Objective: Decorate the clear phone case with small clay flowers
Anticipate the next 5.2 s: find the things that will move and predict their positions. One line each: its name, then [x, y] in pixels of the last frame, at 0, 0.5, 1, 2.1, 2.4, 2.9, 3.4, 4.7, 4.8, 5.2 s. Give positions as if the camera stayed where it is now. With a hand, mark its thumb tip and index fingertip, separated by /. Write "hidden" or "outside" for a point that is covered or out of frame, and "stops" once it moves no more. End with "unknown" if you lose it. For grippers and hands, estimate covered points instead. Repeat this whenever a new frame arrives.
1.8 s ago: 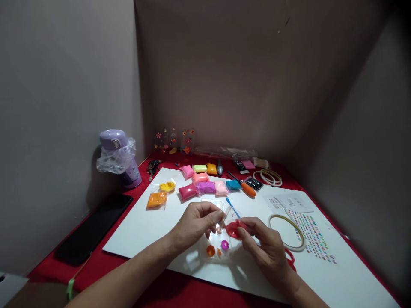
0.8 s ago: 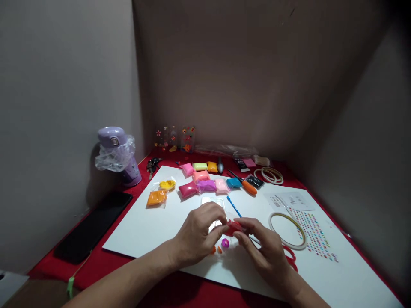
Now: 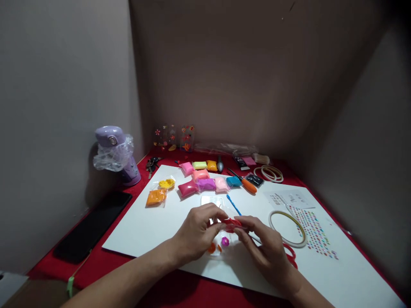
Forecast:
red clay packet: [232, 225] [233, 226] [234, 226] [233, 224] [235, 225] [249, 204] [250, 209] [251, 210] [249, 211] hidden
left hand: [227, 224]/[230, 225] [224, 227]/[227, 230] [225, 224]/[226, 229] [226, 230]/[232, 224] [227, 225]/[234, 225] [211, 198]/[211, 194] [196, 185]/[195, 183] [199, 191]/[200, 191] [200, 192]/[201, 191] [202, 194]/[204, 193]
right hand: [240, 231]/[235, 222] [239, 229]/[235, 222] [240, 231]/[235, 224] [243, 229]/[239, 220] [243, 230]/[239, 220] [256, 204]/[260, 197] [255, 205]/[260, 198] [258, 207]/[252, 200] [256, 207]/[251, 201] [246, 211]/[241, 209]

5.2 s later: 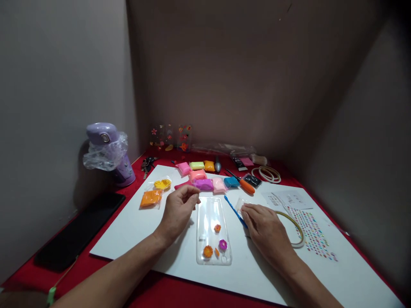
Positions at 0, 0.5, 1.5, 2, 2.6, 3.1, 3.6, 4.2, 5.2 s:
left hand: [199, 194]/[201, 194] [204, 196]/[205, 200] [204, 195]/[199, 211] [201, 213]/[189, 215] [202, 216]/[190, 217] [207, 201]/[194, 215] [205, 201]/[199, 212] [200, 205]/[203, 205] [203, 197]/[195, 207]

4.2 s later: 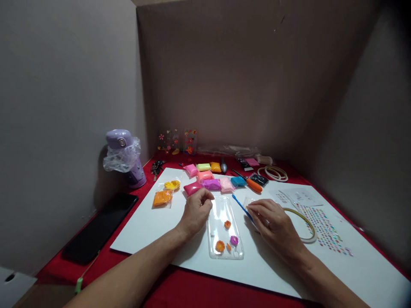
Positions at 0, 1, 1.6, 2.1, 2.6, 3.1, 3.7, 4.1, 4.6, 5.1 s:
pale pink clay packet: [226, 185] [226, 185] [226, 185] [222, 183] [232, 194] [234, 207] [234, 211] [235, 211] [236, 212] [237, 214]
left hand: [210, 202]/[213, 201] [212, 194]/[205, 204] [210, 187]/[203, 201] [211, 188]/[204, 202] [217, 192]/[217, 200] [226, 205]/[224, 212] [226, 211]/[223, 217] [225, 210]/[224, 210] [230, 210]/[232, 205] [228, 213]/[230, 218]
right hand: [253, 212]/[247, 210] [250, 210]/[245, 208] [240, 187]/[236, 191] [220, 184]/[226, 183] [234, 202]/[230, 187] [236, 211]/[232, 198] [243, 215]/[231, 200] [241, 213]/[232, 201] [242, 213]/[232, 201] [243, 216]/[230, 204]

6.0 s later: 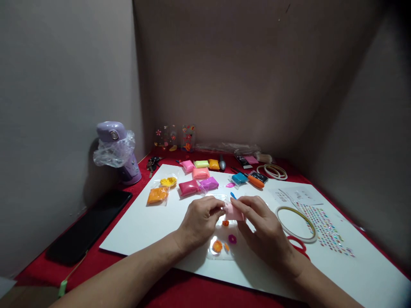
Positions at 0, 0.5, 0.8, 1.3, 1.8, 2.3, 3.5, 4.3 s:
left hand: [224, 210]/[227, 212] [228, 210]/[225, 216] [230, 207]/[227, 217] [229, 210]/[224, 222] [229, 210]/[221, 213] [227, 212]/[228, 215] [228, 209]/[225, 217] [229, 208]/[225, 219]

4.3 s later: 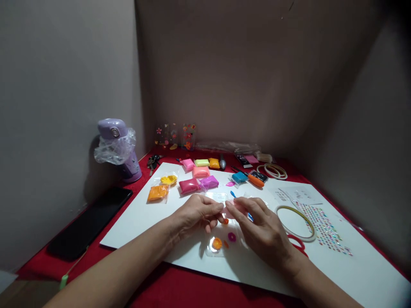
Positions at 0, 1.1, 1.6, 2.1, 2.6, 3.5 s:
pale pink clay packet: [231, 210] [249, 194] [251, 192] [253, 191] [244, 191] [244, 191]
left hand: [228, 206]/[225, 216] [221, 189]/[215, 199] [222, 194]/[215, 200] [220, 201]/[215, 199] [225, 196]/[220, 199] [223, 197]/[217, 197]
right hand: [242, 214]/[227, 204] [255, 198]/[250, 188] [256, 196]/[252, 189] [258, 192]/[253, 187] [256, 194]/[249, 192] [277, 214]/[270, 203]

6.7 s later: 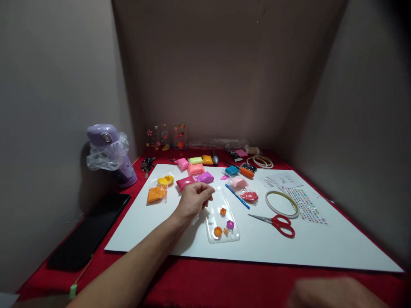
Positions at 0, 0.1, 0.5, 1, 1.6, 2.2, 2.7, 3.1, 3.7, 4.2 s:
tiny pale pink clay piece: hidden hidden [218, 192] hidden hidden [226, 203] stops
left hand: [216, 188]/[213, 194] [216, 188]/[213, 194] [220, 189]/[218, 195] [223, 195]/[219, 199] [226, 199]/[221, 199] [229, 200]/[226, 204] [228, 201]/[228, 203] [227, 204]/[227, 210] stops

